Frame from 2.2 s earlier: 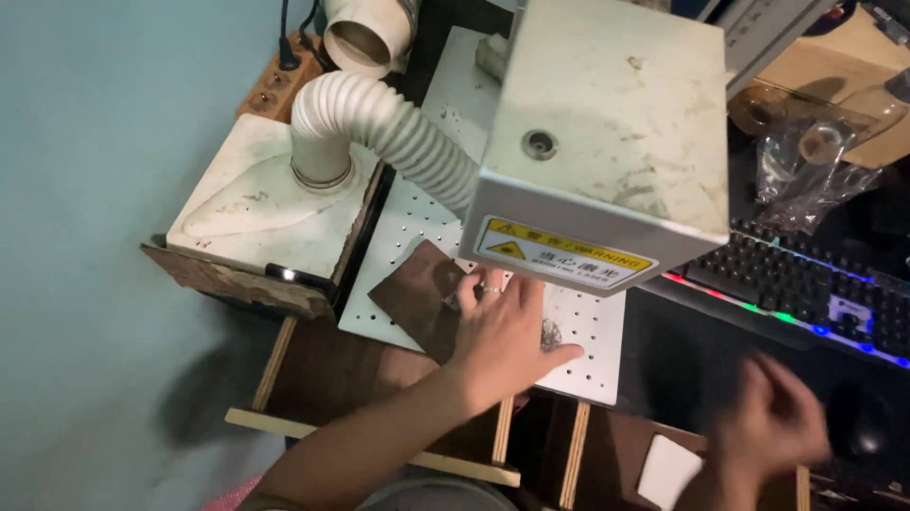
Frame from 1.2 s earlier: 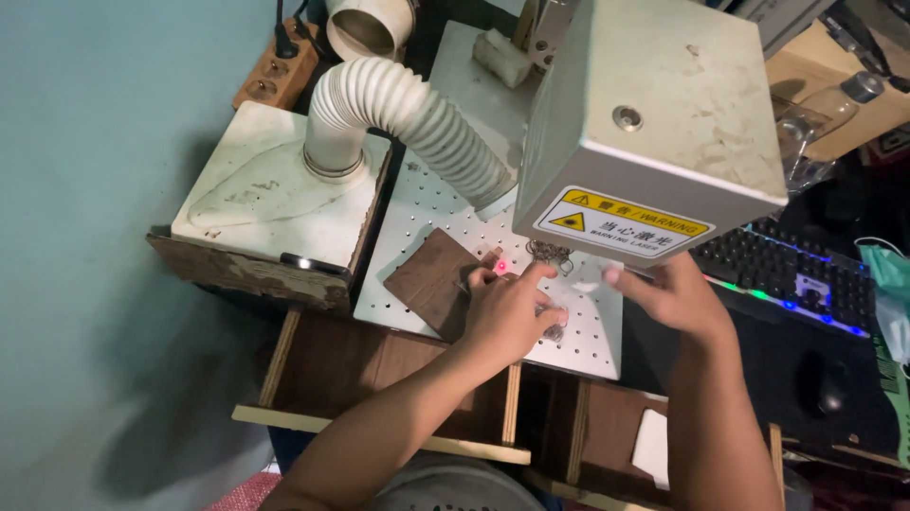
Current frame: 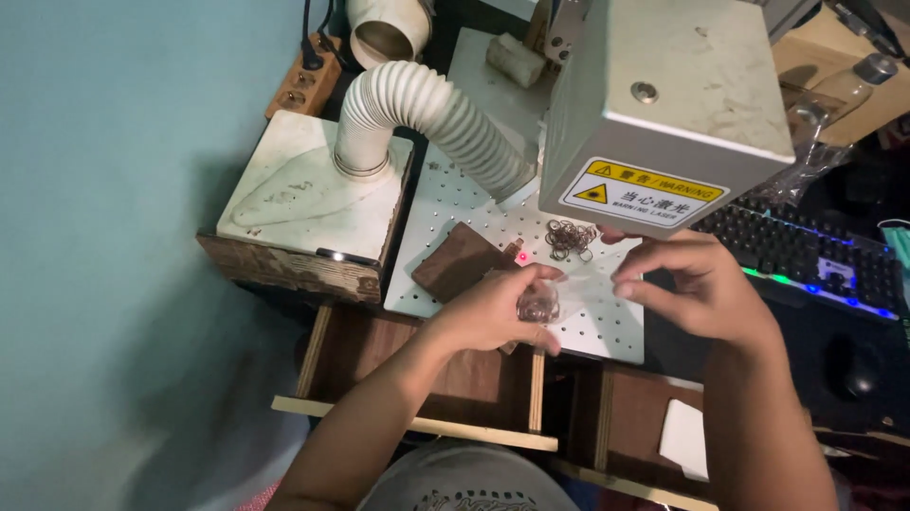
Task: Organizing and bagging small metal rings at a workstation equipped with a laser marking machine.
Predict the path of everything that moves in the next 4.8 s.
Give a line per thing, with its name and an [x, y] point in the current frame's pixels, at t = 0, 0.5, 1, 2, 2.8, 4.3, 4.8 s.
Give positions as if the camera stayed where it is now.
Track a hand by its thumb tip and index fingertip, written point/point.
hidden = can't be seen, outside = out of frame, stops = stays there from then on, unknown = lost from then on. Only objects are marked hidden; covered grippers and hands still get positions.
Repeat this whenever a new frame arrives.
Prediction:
small clear bag of rings: [555, 301] [553, 304] [555, 282] [562, 282] [589, 288] stops
large bunch of metal rings: [574, 237] [574, 237] [590, 230] [611, 239] [676, 234] [649, 254] [638, 257]
left hand: [557, 340]/[559, 284] [565, 339]/[564, 303] [566, 321]/[569, 270] [580, 323]/[574, 262] [596, 329]/[581, 278] [606, 320]/[587, 278] [607, 319]/[588, 278]
right hand: [620, 294]/[619, 288] [657, 291]/[645, 286] [579, 248]/[580, 220] [589, 253]/[590, 237] [672, 251]/[676, 223] [648, 269]/[635, 257] [646, 274]/[631, 252]

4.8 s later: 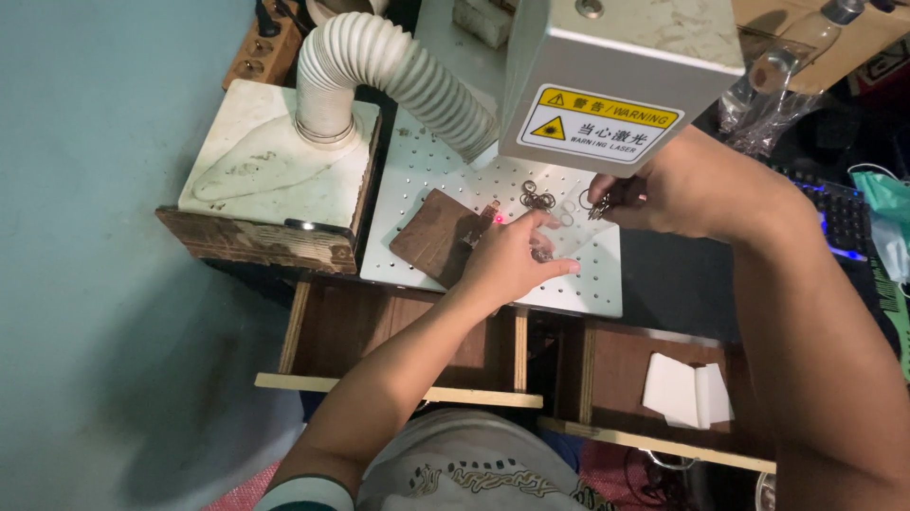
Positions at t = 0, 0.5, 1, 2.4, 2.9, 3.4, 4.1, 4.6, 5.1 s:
small clear bag of rings: [557, 238] [560, 235] [559, 239] [522, 252] [521, 249] [524, 248] [525, 249] [524, 250] [534, 254]
large bunch of metal rings: [603, 202] [620, 191] [603, 200] hidden hidden hidden hidden hidden hidden
small bunch of metal rings: [536, 196] [536, 196] [536, 196] [536, 196] [537, 197] [539, 197] [567, 220] [583, 208] [607, 192]
left hand: [577, 268]/[558, 231] [576, 266]/[556, 232] [575, 271]/[556, 234] [555, 283]/[532, 242] [554, 282]/[530, 239] [555, 288]/[530, 243] [557, 290]/[530, 245] [556, 284]/[530, 243] [559, 280]/[536, 245]
right hand: [612, 218]/[595, 196] [626, 209]/[615, 194] [620, 207]/[597, 200] [559, 226]/[557, 210] [548, 223]/[537, 209] [536, 225]/[532, 197] [567, 225]/[565, 209] [585, 210]/[589, 193] [612, 200]/[609, 161]

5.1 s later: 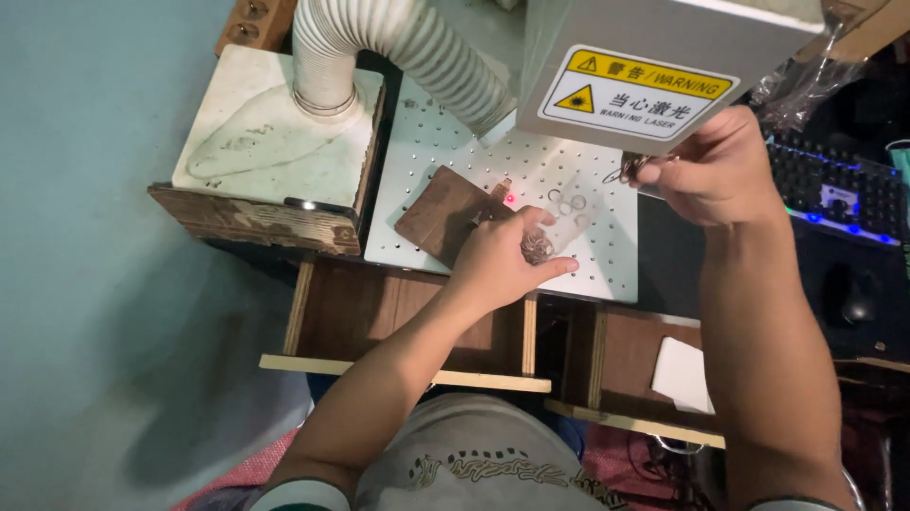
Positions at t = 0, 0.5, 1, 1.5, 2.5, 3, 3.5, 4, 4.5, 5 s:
small bunch of metal rings: [631, 172] [607, 194] [603, 195] [597, 199] hidden hidden hidden hidden hidden hidden
few loose metal rings: [567, 204] [567, 204] [567, 204] [567, 204] [567, 204] [569, 197] [573, 196] [579, 195] [591, 194] hidden
right hand: [636, 180]/[634, 137] [606, 206]/[601, 189] [606, 209]/[599, 187] [599, 214]/[586, 190] [583, 221]/[589, 210] [567, 220]/[565, 200] [578, 217]/[577, 194] [570, 220]/[564, 206] [598, 201]/[603, 194] [599, 218]/[585, 201]

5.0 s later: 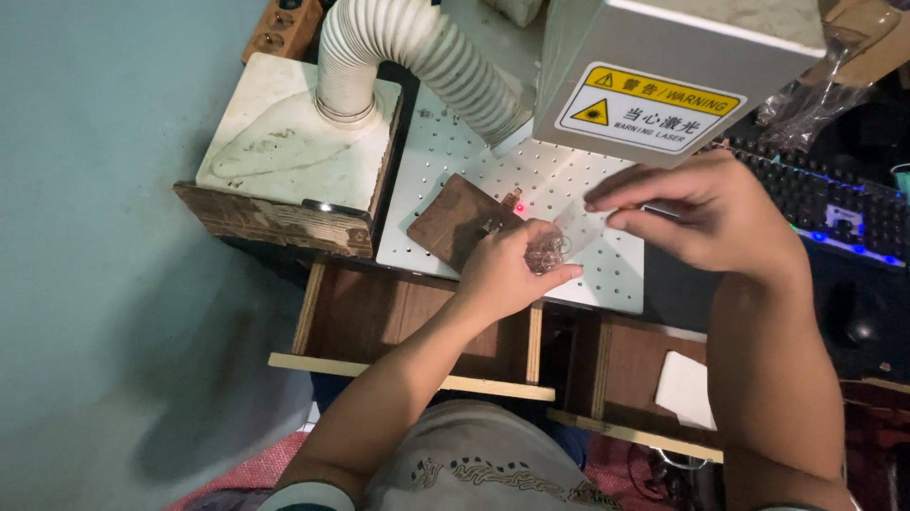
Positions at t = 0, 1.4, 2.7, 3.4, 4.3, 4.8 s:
small clear bag of rings: [555, 244] hidden [503, 348] [503, 348] [506, 359] [541, 341]
brown wooden jig board: [461, 224] [481, 240] [492, 239] stops
long clear plastic bag: hidden hidden [811, 83] [718, 185] [697, 195] [701, 196]
left hand: [577, 275]/[555, 234] [463, 283]/[467, 275] [382, 310]/[381, 303] [467, 327]/[458, 324] [510, 356]/[510, 353] [545, 319]/[542, 341]
right hand: [611, 227]/[598, 211] [526, 389]/[522, 379] [823, 92]/[819, 93] [648, 166]/[647, 159] [598, 170]/[592, 162] [629, 205]/[631, 213]

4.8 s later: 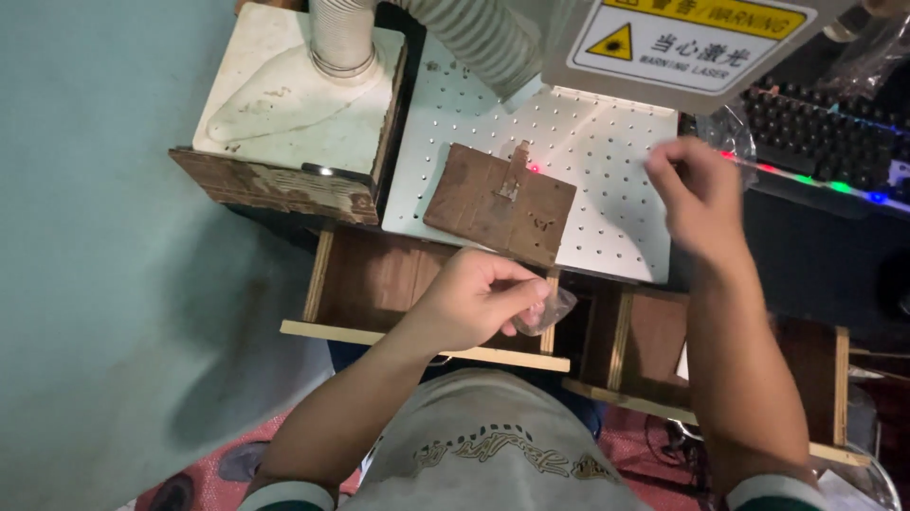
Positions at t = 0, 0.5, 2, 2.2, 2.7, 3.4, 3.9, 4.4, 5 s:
small clear bag of rings: [545, 308] [554, 292] hidden [520, 327] [501, 309] hidden hidden hidden hidden
long clear plastic bag: [728, 139] [728, 139] [728, 139] [728, 139] [758, 135] [668, 179] [661, 162] [760, 125] [752, 175]
handful of copper-coloured rings: hidden [732, 184] [732, 184] [732, 184] [733, 176] [686, 189] [585, 200] [579, 206] [596, 200]
left hand: [549, 285]/[547, 308] [565, 261]/[571, 270] [528, 310]/[545, 317] [507, 317]/[521, 304] [525, 354]/[523, 335] [593, 171]/[601, 159] [534, 164]/[590, 158] [550, 170]/[593, 169] [571, 167]/[607, 157]
right hand: [651, 159]/[653, 169] [592, 276]/[584, 270] [720, 226]/[708, 231] [766, 163]/[764, 158] [737, 166]/[748, 171] [702, 232]/[705, 152] [712, 151]/[723, 123] [810, 107]/[844, 95] [695, 210]/[696, 211]

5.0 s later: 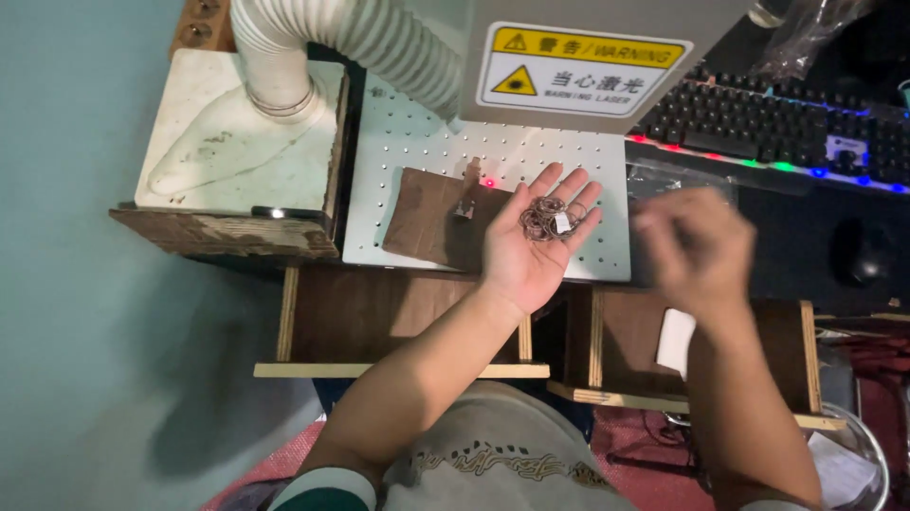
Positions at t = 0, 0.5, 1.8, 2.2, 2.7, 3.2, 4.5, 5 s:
handful of copper-coloured rings: [546, 219] [534, 231] [533, 238] [527, 241] [522, 238] [509, 234] [617, 243] [655, 210]
small white paper label: [562, 221] hidden hidden [585, 217] [606, 205] [575, 143] hidden hidden
left hand: [524, 182]/[558, 169] [517, 197]/[547, 184] [531, 203]/[535, 193] [523, 201]/[533, 198] [517, 202]/[527, 197] [497, 201]/[518, 195] [597, 205]/[654, 194] [472, 224]/[520, 228]
right hand: [646, 213]/[647, 214] [554, 242]/[560, 234] [552, 220]/[547, 215] [591, 223]/[582, 211] [597, 214]/[619, 177] [584, 147]/[584, 144] [638, 204]/[623, 200] [681, 161]/[686, 178]

